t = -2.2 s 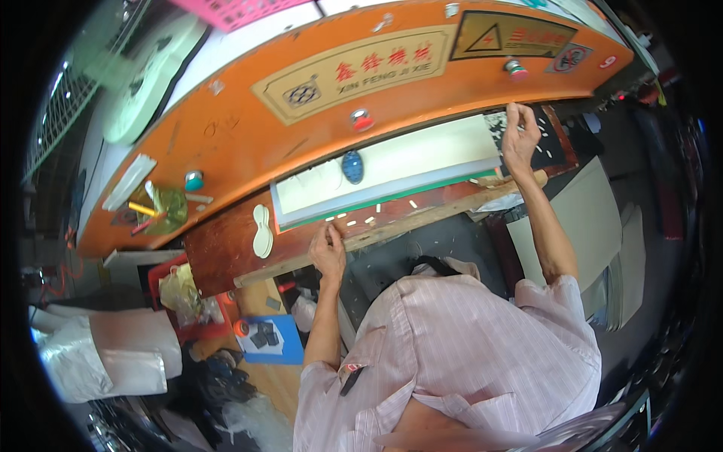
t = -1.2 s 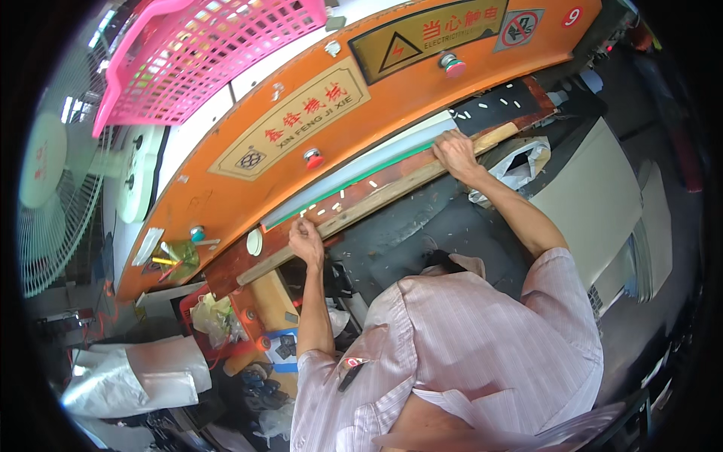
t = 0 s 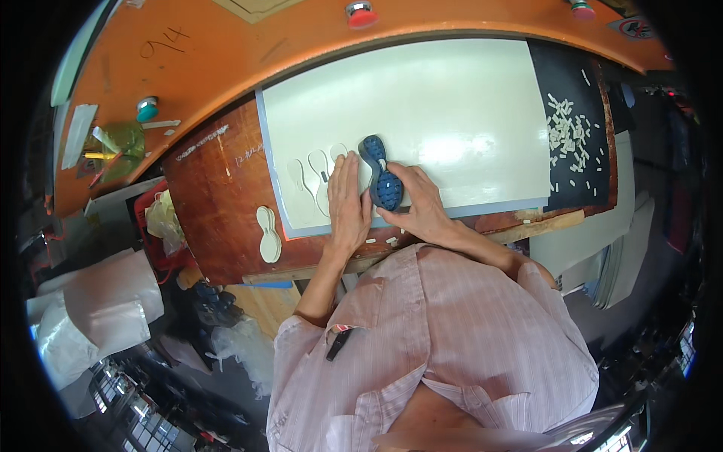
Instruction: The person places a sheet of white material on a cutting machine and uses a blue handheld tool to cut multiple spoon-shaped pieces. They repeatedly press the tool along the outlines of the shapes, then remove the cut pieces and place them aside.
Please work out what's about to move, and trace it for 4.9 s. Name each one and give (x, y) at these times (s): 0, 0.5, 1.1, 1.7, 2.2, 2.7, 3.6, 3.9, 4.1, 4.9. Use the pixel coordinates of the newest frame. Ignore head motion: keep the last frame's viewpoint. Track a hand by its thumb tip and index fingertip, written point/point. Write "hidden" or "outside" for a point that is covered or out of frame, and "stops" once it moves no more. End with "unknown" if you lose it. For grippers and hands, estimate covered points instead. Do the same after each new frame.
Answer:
blue spoon-shaped cutting die: (381, 173) (419, 158) (407, 146) (423, 140) (423, 140) (423, 140) (412, 165) (410, 168) (410, 163) (412, 162)
left hand: (365, 189)/(353, 155) (369, 191)/(354, 160) (365, 222)/(366, 216) (360, 167)/(361, 160) (360, 142)/(362, 141) (371, 166)/(362, 157) (421, 193)/(401, 168) (419, 196)/(399, 170) (419, 193)/(399, 168) (397, 193)/(386, 158)
right hand: (383, 208)/(389, 163) (419, 195)/(429, 150) (398, 176)/(414, 137) (634, 143)/(627, 138) (502, 171)/(507, 160) (473, 185)/(477, 174) (421, 177)/(423, 157) (420, 174)/(425, 160) (422, 167)/(427, 159) (414, 201)/(424, 159)

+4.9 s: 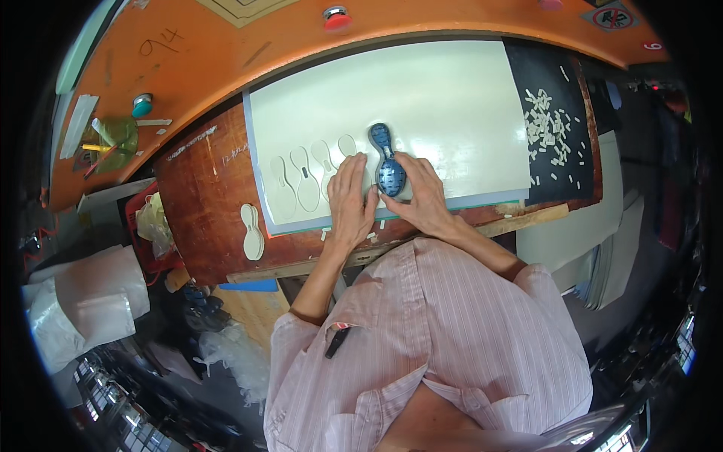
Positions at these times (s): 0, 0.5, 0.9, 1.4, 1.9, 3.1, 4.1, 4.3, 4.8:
blue spoon-shaped cutting die: (387, 160) (449, 139) (417, 156) (405, 107) (405, 107) (405, 107) (456, 188) (450, 181) (471, 176)
left hand: (373, 189)/(362, 156) (376, 188)/(363, 155) (365, 218)/(362, 206) (360, 194)/(361, 189) (361, 148)/(362, 146) (392, 183)/(384, 155) (410, 205)/(403, 174) (388, 227)/(387, 210) (373, 208)/(373, 202)
right hand: (388, 196)/(397, 155) (443, 172)/(456, 134) (414, 186)/(429, 147) (431, 150)/(447, 125) (598, 153)/(592, 149) (432, 194)/(456, 169) (452, 220)/(472, 185) (442, 211)/(463, 178) (479, 176)/(494, 157)

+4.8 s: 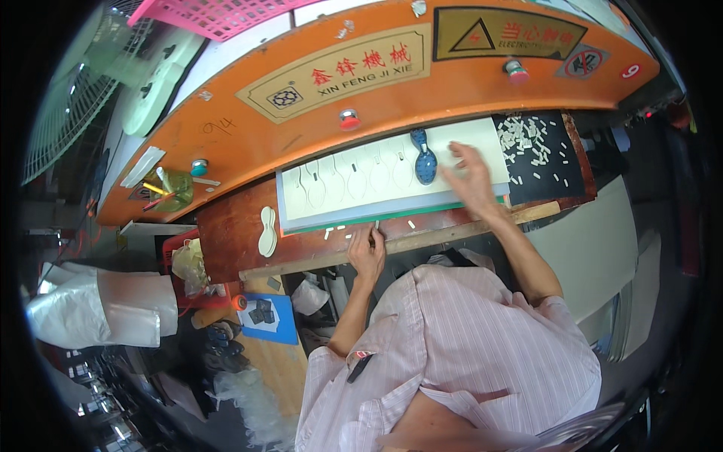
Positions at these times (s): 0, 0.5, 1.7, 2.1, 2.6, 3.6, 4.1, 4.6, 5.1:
blue spoon-shaped cutting die: (424, 157) (424, 157) (424, 157) (424, 157) (422, 174) (442, 168) (438, 148) stops
left hand: (373, 230)/(373, 224) (370, 196)/(370, 195) (365, 183)/(364, 183) (375, 216)/(373, 213) (409, 194)/(399, 164) (382, 238)/(382, 229) (376, 212)/(376, 207) (373, 184)/(372, 181) (374, 185)/(373, 186)
right hand: (446, 164)/(453, 145) (522, 158)/(522, 157) (441, 200)/(446, 184) (444, 223)/(449, 209) (420, 200)/(429, 169) (442, 195)/(450, 161) (496, 121)/(498, 122) (488, 176)/(489, 173) (434, 194)/(434, 182)

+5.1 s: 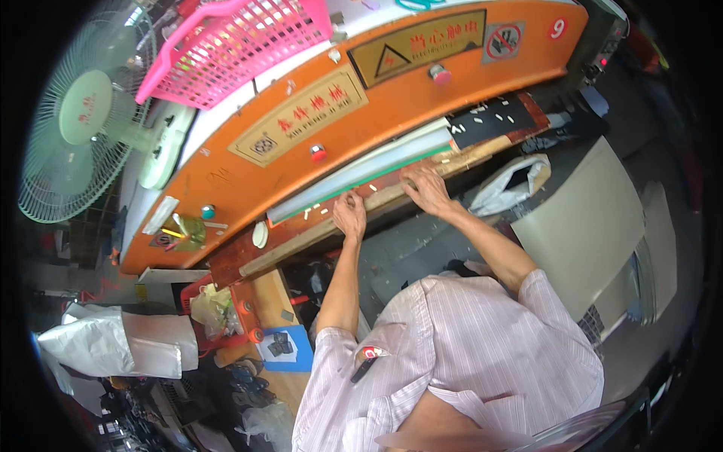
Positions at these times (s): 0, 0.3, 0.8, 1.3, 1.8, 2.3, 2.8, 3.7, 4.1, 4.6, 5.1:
blue spoon-shaped cutting die: (401, 149) (401, 149) (404, 165) (408, 175) (407, 171) (405, 169) (402, 166) (394, 170) (407, 150) (412, 153) (406, 141)
left hand: (354, 193)/(355, 197) (374, 223)/(367, 217) (412, 176)/(384, 158) (419, 189)/(388, 170) (417, 186)/(386, 166) (416, 185)/(386, 165) (414, 183)/(384, 164) (389, 187)/(381, 168) (394, 186)/(381, 167) (374, 216)/(373, 204) (369, 232)/(368, 227)
right hand: (406, 188)/(405, 177) (421, 209)/(421, 201) (406, 167)/(398, 154) (409, 172)/(412, 166) (404, 162)/(410, 166) (418, 148)/(414, 145) (408, 162)/(411, 164) (399, 194)/(400, 166) (419, 158)/(426, 153) (422, 181)/(421, 151) (414, 165)/(417, 139)

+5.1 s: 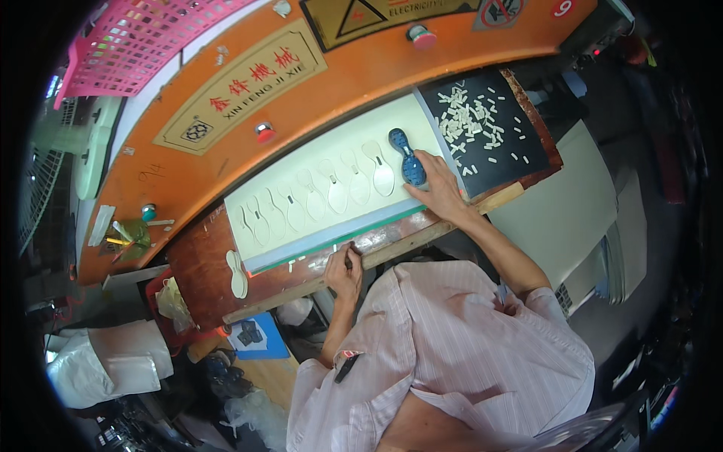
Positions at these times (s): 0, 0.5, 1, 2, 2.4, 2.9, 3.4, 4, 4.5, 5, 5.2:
blue spoon-shaped cutting die: (408, 157) (413, 164) (418, 181) (425, 206) (431, 204) (480, 168) (479, 169) (470, 161) stops
large white sheet of material: (336, 179) (336, 179) (336, 179) (336, 179) (336, 179) (354, 193) (347, 195) (341, 199) stops
left hand: (349, 250)/(348, 244) (335, 216)/(333, 211) (332, 207)/(331, 201) (418, 221)/(403, 193) (422, 227)/(405, 199) (415, 225)/(402, 199) (381, 258)/(372, 236) (384, 257)/(381, 233) stops
right hand: (410, 183)/(419, 150) (463, 97)/(467, 95) (396, 204)/(396, 190) (425, 228)/(429, 196) (439, 229)/(438, 200) (479, 181)/(488, 158) (475, 185)/(484, 163) (376, 203)/(375, 200) (382, 204)/(380, 200) (373, 219)/(368, 214) (367, 222)/(363, 216)

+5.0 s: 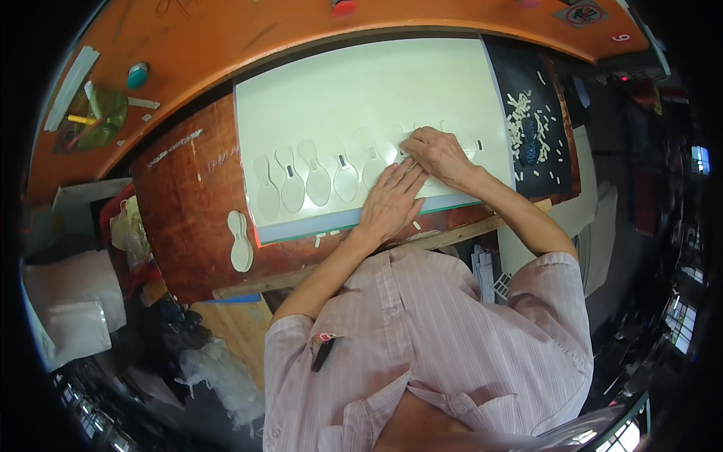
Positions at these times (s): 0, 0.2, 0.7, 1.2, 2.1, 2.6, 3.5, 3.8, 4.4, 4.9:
left hand: (422, 199)/(425, 171) (422, 199)/(425, 171) (423, 198)/(425, 171) (426, 196)/(427, 171) (347, 208)/(339, 185) (350, 206)/(341, 183) (303, 209)/(290, 193) stops
right hand: (416, 155)/(412, 147) (410, 156)/(407, 148) (402, 129)/(401, 125) (383, 156)/(383, 147) (321, 161)/(324, 155) (326, 117)/(321, 113) (282, 174)/(284, 167) (282, 116)/(283, 116) (258, 146)/(263, 137) (282, 157)/(287, 152)

